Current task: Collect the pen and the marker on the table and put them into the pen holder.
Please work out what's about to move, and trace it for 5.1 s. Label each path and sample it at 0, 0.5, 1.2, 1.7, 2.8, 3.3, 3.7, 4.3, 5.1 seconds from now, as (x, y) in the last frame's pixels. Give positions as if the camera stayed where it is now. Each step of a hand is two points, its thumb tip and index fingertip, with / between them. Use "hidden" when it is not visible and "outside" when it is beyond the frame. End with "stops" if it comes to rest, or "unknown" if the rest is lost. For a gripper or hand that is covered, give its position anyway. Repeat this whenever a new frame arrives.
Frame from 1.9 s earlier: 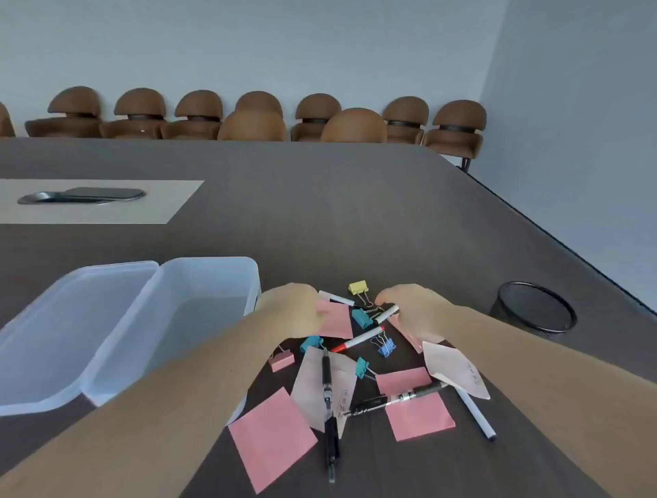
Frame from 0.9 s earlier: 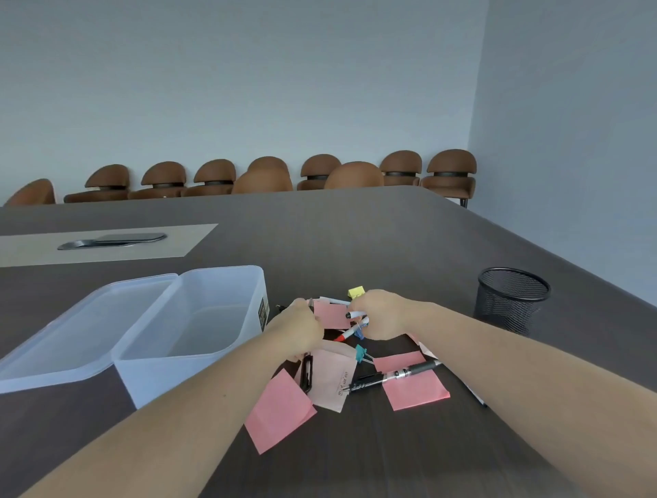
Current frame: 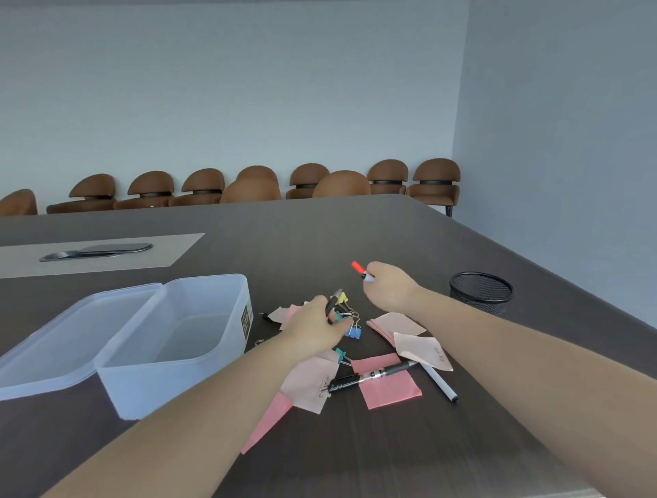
black pen: (326, 311) (363, 343) (324, 325) (290, 276) hidden hidden (308, 299) (302, 265) (307, 247)
black pen: (370, 376) (353, 372) (316, 371) hidden hidden hidden hidden (312, 270) (315, 249)
white marker with red cap: (365, 274) (410, 337) (391, 321) (377, 310) (320, 300) (325, 306) (350, 284) (370, 278) (383, 291)
white marker with black cap: hidden hidden hidden (381, 296) hidden hidden (353, 274) (362, 280) (376, 289)
white marker with black cap: (438, 381) (438, 381) (423, 349) (412, 326) hidden hidden (376, 308) (374, 305) (371, 295)
left hand: (351, 315)/(333, 318) (370, 353)/(364, 348) (331, 320)/(321, 318) (287, 296)/(285, 288) (286, 312)/(289, 306) (292, 329)/(295, 316) (299, 329)/(297, 313) (323, 288)/(312, 289) (321, 248)/(317, 255)
right hand: (370, 283)/(370, 286) (422, 355)/(439, 367) unknown

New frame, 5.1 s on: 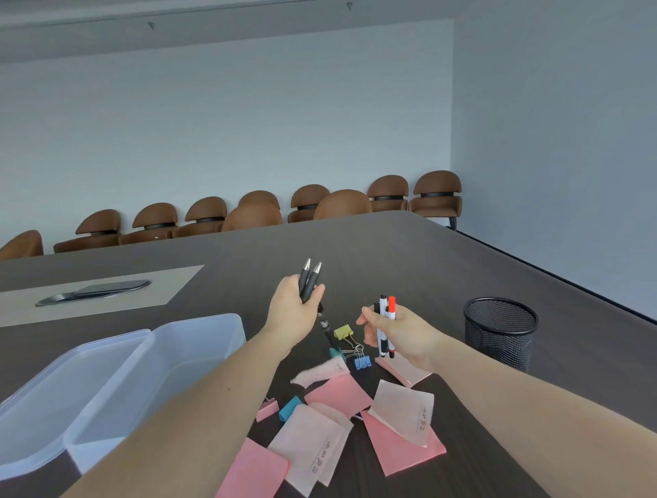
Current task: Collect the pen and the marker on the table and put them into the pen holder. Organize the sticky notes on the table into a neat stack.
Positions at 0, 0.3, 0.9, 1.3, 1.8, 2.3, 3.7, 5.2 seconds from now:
black pen: (304, 281) (315, 290) (325, 291) (385, 239) (478, 244) (476, 319) stops
black pen: (312, 283) (324, 292) (333, 292) (392, 240) (484, 243) hidden hidden hidden
white marker with red cap: (391, 323) (395, 336) (393, 314) (448, 264) (515, 276) (490, 328) stops
white marker with black cap: (383, 323) (386, 333) (388, 313) (441, 261) (516, 274) hidden hidden hidden
white marker with black cap: (378, 331) (381, 341) (401, 310) (447, 259) (521, 274) hidden hidden hidden
pink sticky notes: (338, 394) (338, 394) (338, 394) (338, 394) hidden hidden (341, 381) (319, 367)
pink sticky notes: (404, 370) (404, 370) (404, 370) (404, 370) (404, 370) (404, 370) hidden (432, 400)
left hand: (319, 282)/(315, 289) (332, 287)/(328, 290) (345, 285)/(340, 310) (403, 227)/(401, 240) (497, 231)/(499, 247) (489, 253)/(472, 246) (343, 429)/(328, 377) (308, 351)/(303, 350)
right hand: (363, 309)/(358, 326) (368, 323)/(361, 331) (372, 296)/(378, 325) (430, 239)/(424, 261) (502, 265)/(511, 280) (493, 273)/(485, 262) (377, 373)/(400, 371) (425, 421)/(427, 395)

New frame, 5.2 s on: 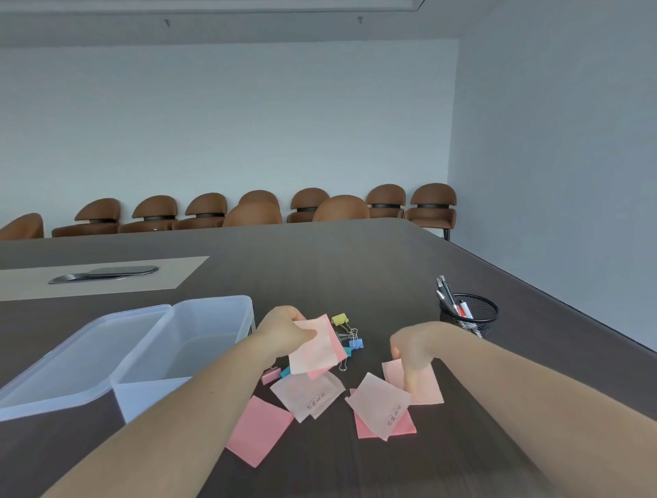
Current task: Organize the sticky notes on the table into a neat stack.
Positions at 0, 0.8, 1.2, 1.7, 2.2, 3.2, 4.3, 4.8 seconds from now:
pink sticky notes: (317, 347) (321, 405) (320, 402) (287, 356) (289, 426) (288, 431) (356, 347) (356, 339)
pink sticky notes: (414, 381) (386, 395) (382, 402) (381, 368) (361, 372) (357, 374) (363, 352) (367, 341)
left hand: (311, 328)/(306, 328) (324, 390)/(314, 386) (325, 394)/(315, 380) (293, 345)/(287, 338) (291, 399)/(278, 373) (290, 402)/(277, 380) (316, 316)/(330, 330) (329, 325)/(330, 325)
right hand: (407, 389)/(409, 371) (379, 405)/(396, 395) (373, 410)/(388, 395) (379, 377)/(392, 369) (356, 381)/(371, 377) (355, 381)/(360, 369) (367, 360)/(365, 333) (369, 344)/(366, 328)

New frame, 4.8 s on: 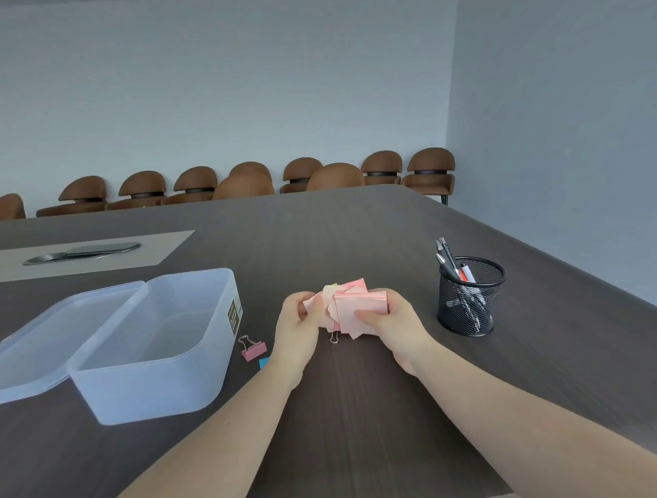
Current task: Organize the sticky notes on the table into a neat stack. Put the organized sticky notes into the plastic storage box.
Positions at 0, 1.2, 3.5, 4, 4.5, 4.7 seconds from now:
pink sticky notes: (347, 309) (342, 305) (337, 303) (327, 303) (247, 254) (204, 268)
left hand: (317, 295)/(319, 295) (321, 276)/(332, 292) (320, 304)/(320, 290) (302, 296)/(312, 300) (219, 242)/(225, 246) (176, 263)/(182, 273)
right hand: (362, 315)/(359, 298) (351, 272)/(352, 277) (354, 300)/(345, 288) (359, 304)/(341, 289) (294, 277)/(290, 289) (229, 275)/(239, 294)

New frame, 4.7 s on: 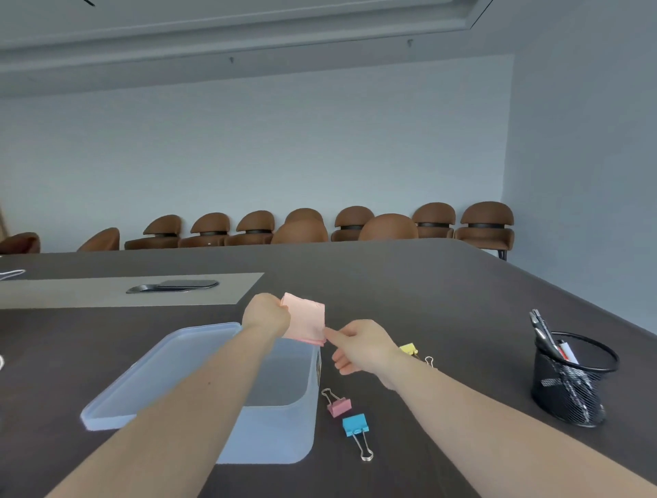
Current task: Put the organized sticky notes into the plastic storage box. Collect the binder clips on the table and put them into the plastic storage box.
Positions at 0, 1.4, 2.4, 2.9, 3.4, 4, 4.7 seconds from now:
pink sticky notes: (303, 319) (275, 381) (264, 371) stops
pink and blue binder clips: (348, 416) (348, 416) (348, 416) hidden hidden (360, 410) (383, 397)
yellow, teal and blue binder clips: (414, 353) (414, 353) (414, 353) (420, 367) (411, 362) stops
left hand: (275, 311)/(280, 322) (280, 362)/(282, 357) (378, 350)/(358, 359) (386, 392)/(367, 369) (373, 370)/(360, 369) (371, 356)/(365, 364) (405, 369)/(390, 367)
right hand: (327, 329)/(331, 347) (318, 357)/(311, 373) (409, 372)/(409, 396) (408, 382)/(416, 345) (389, 374)/(400, 343) (416, 364)/(417, 362) (411, 364)/(404, 353)

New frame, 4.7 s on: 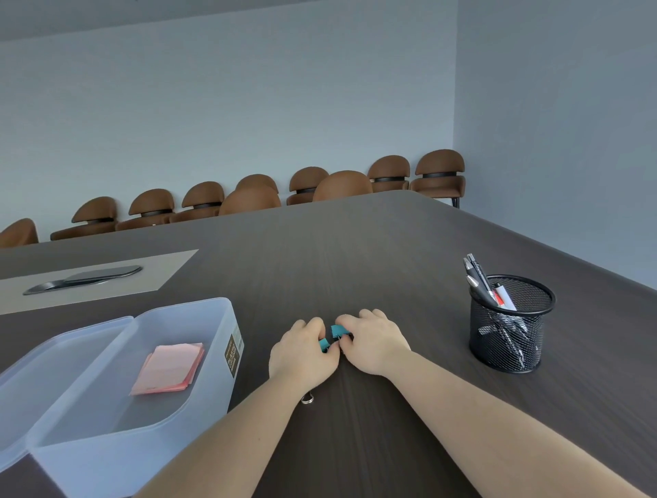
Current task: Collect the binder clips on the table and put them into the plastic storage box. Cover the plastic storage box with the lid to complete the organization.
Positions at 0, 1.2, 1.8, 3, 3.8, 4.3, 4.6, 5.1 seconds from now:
pink and blue binder clips: (306, 378) hidden hidden (287, 417) (108, 350) hidden hidden hidden
yellow, teal and blue binder clips: (340, 332) hidden hidden hidden (237, 271) (145, 317) hidden hidden
left hand: (337, 338)/(322, 339) (324, 328)/(312, 347) (325, 314)/(307, 344) (359, 393)/(344, 373) (165, 285)/(112, 311) (150, 348)/(147, 341) (163, 381)/(162, 384) (31, 390)/(9, 425)
right hand: (343, 332)/(338, 320) (344, 328)/(354, 327) (352, 329)/(355, 322) (371, 328)/(370, 328) (230, 277)/(231, 277) (139, 320)/(136, 322) (147, 330)/(149, 343) (158, 355)/(154, 352)

